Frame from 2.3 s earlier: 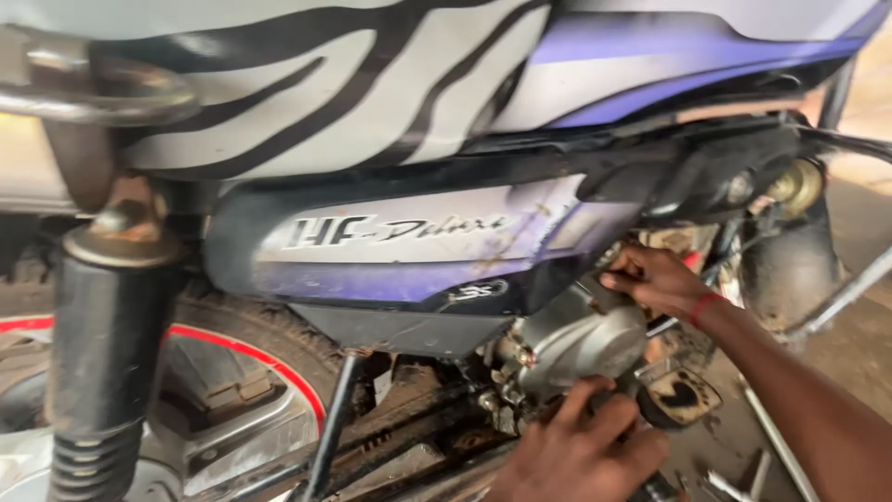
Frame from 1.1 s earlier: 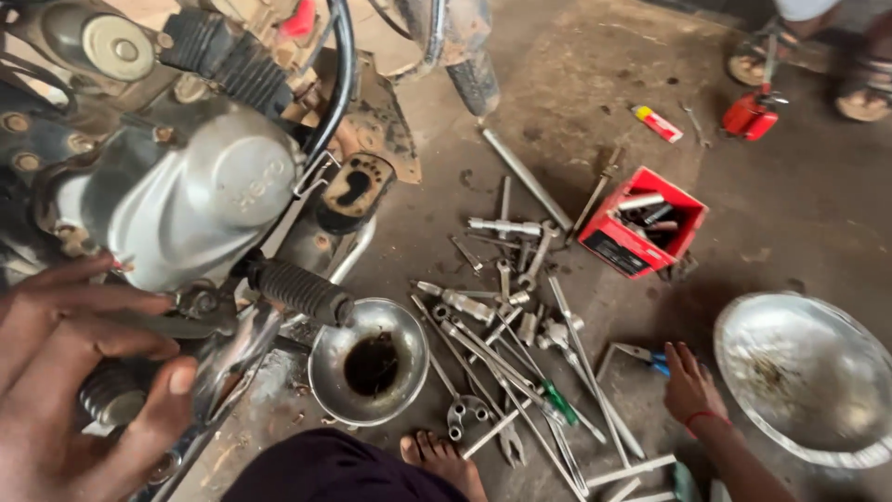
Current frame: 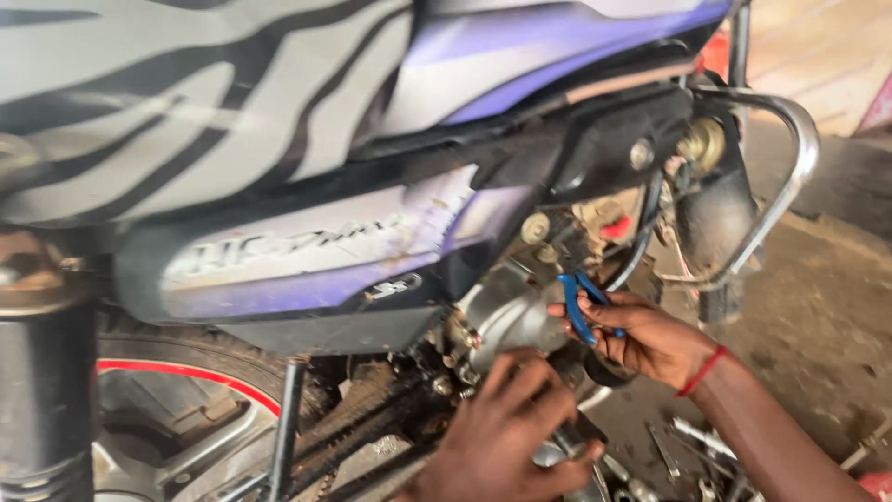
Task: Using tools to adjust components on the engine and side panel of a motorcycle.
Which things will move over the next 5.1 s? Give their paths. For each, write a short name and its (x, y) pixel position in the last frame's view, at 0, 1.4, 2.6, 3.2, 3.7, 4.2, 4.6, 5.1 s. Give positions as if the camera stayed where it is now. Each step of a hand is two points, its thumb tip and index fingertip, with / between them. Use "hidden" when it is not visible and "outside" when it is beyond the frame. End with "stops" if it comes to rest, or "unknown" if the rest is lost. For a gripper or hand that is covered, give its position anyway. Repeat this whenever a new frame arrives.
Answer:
blue-handled pliers: (578, 297) (533, 288) hidden hidden (525, 311) (630, 307) (718, 304) (663, 220)
left hand: (592, 454)/(566, 409) (502, 313)/(511, 292) unknown
right hand: (588, 306)/(570, 306) (527, 318)/(547, 272) (500, 285)/(498, 281) (488, 263)/(494, 270) (543, 291)/(526, 277) (818, 385)/(789, 364) (745, 352)/(714, 319) (724, 236)/(674, 224)

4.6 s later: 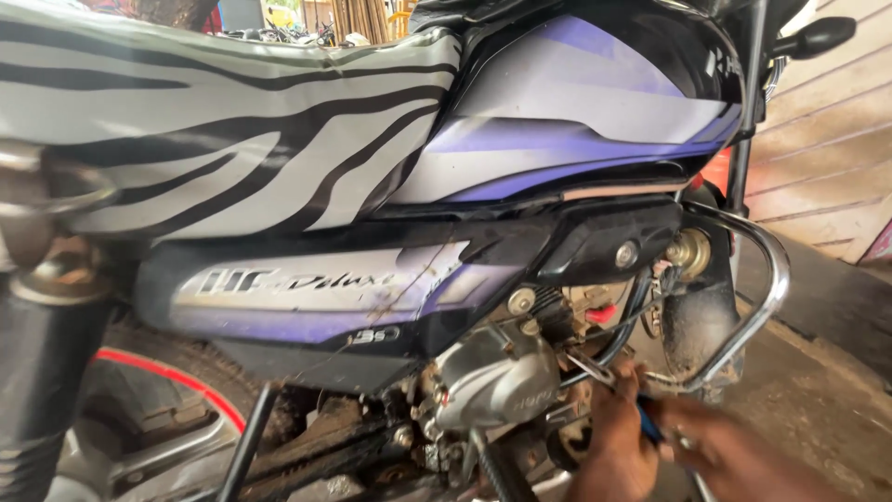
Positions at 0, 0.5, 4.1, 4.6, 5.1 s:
blue-handled pliers: (634, 404) (609, 317) hidden hidden hidden
left hand: (621, 371)/(627, 372) (599, 311)/(600, 321) (439, 400)/(428, 399) (443, 376)/(443, 373) (446, 378)/(450, 372)
right hand: (658, 457)/(637, 418) (665, 338)/(623, 317) unknown

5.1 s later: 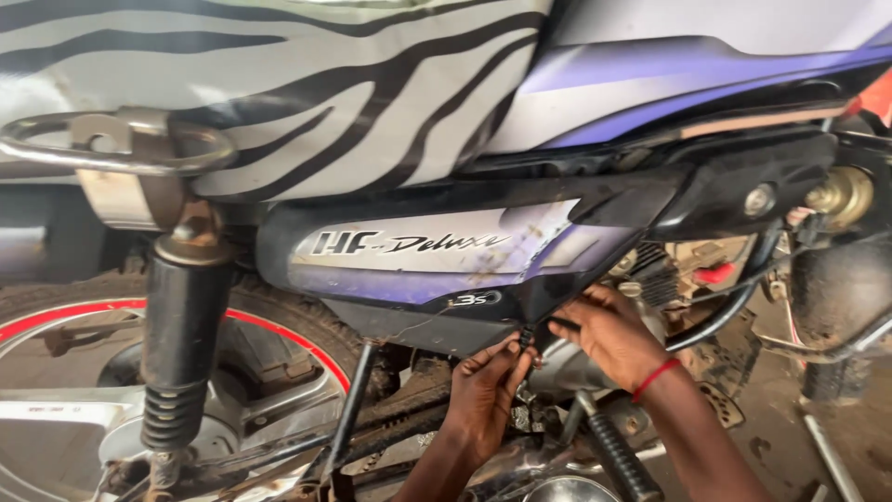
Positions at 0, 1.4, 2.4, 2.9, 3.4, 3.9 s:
control cable with metal end: (551, 323) (546, 315) (539, 320) (537, 323) (532, 324) (541, 317)
small black rubber cable boot: (525, 340) (535, 348) (524, 370) hidden hidden hidden
left hand: (514, 347)/(518, 340) (531, 333)/(546, 345) (515, 350)/(538, 359) (501, 463)/(502, 452) (485, 473)/(490, 477) (533, 350)/(516, 331)
right hand: (566, 298)/(562, 291) (560, 286)/(562, 272) (556, 287)/(550, 282) (559, 292)/(554, 281) (553, 287)/(545, 284) (576, 272)/(561, 257)

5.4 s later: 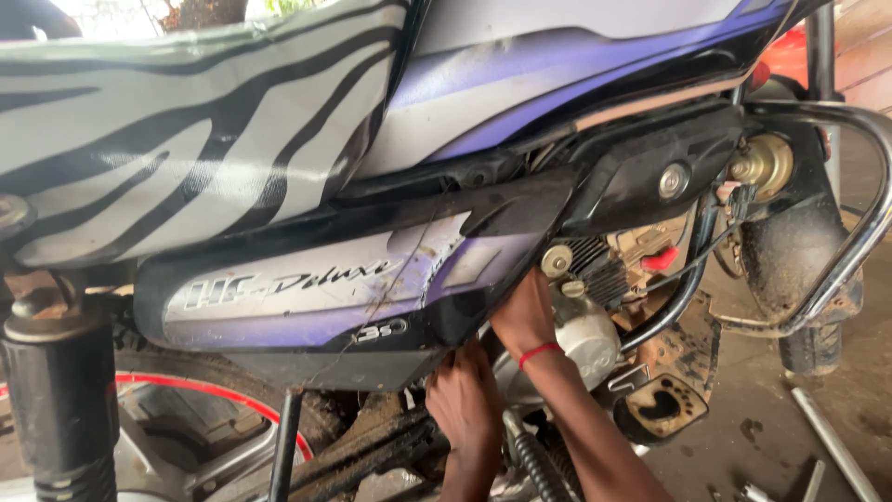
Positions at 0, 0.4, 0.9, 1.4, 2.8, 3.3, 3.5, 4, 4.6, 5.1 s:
control cable with metal end: hidden (485, 325) (488, 326) (490, 327) (480, 339) (502, 347) (500, 345) (496, 343) (485, 342) (476, 347)
left hand: (472, 344)/(469, 354) (468, 345)/(468, 348) (467, 342)/(468, 355) (473, 347)/(468, 353) (476, 352)/(483, 342) (499, 390)/(501, 376) (506, 374)/(503, 373) (492, 366)/(493, 361) (486, 368)/(479, 364) (480, 372)/(473, 369)
right hand: (482, 279)/(488, 264) (481, 279)/(490, 262) (485, 282)/(489, 271) (491, 292)/(491, 284) (492, 319)/(496, 321) (499, 319)/(501, 320) (502, 317)/(501, 317) (497, 321)/(496, 316) (491, 325)/(490, 316) (487, 325)/(485, 319)

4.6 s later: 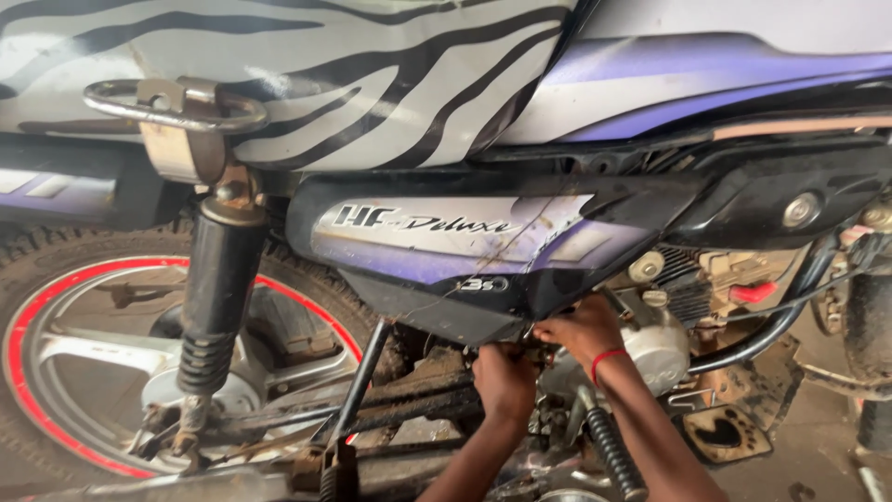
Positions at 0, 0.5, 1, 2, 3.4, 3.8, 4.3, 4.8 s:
silver open-ended wrench: hidden hidden hidden outside outside outside outside (518, 369)
control cable with metal end: (531, 332) (522, 334) (521, 327) (630, 311) (630, 311) (630, 311) hidden hidden
left hand: (522, 359)/(515, 353) (516, 360)/(510, 356) (523, 369)/(521, 356) (611, 356)/(594, 308) (502, 334)/(508, 328) (571, 370)/(535, 315) (540, 367)/(557, 359) (525, 414)/(518, 377)
right hand: (537, 320)/(537, 312) (532, 319)/(532, 313) (532, 319)/(535, 315) outside outside outside outside (629, 401)/(633, 382)

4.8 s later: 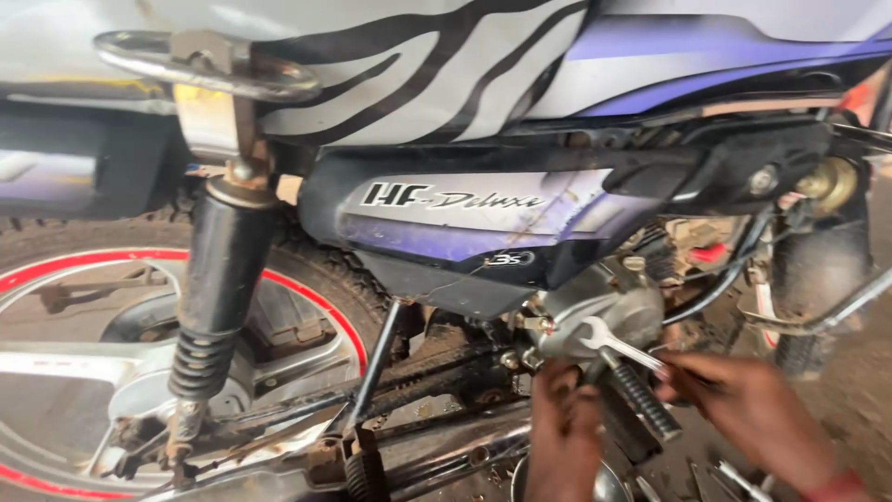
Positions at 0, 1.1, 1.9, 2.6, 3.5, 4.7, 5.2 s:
silver open-ended wrench: (630, 353) hidden (529, 380) (524, 375) (531, 382) (535, 372) (541, 365)
kick-start lever with ribbed rubber grip: (643, 397) (629, 400) (605, 327) (605, 327) (605, 327) (605, 327) hidden
left hand: (590, 397)/(568, 361) (608, 376)/(578, 352) (484, 359)/(485, 356) (487, 376)/(491, 375) (478, 380)/(485, 383) (487, 345)/(489, 339) (499, 371)/(498, 367)

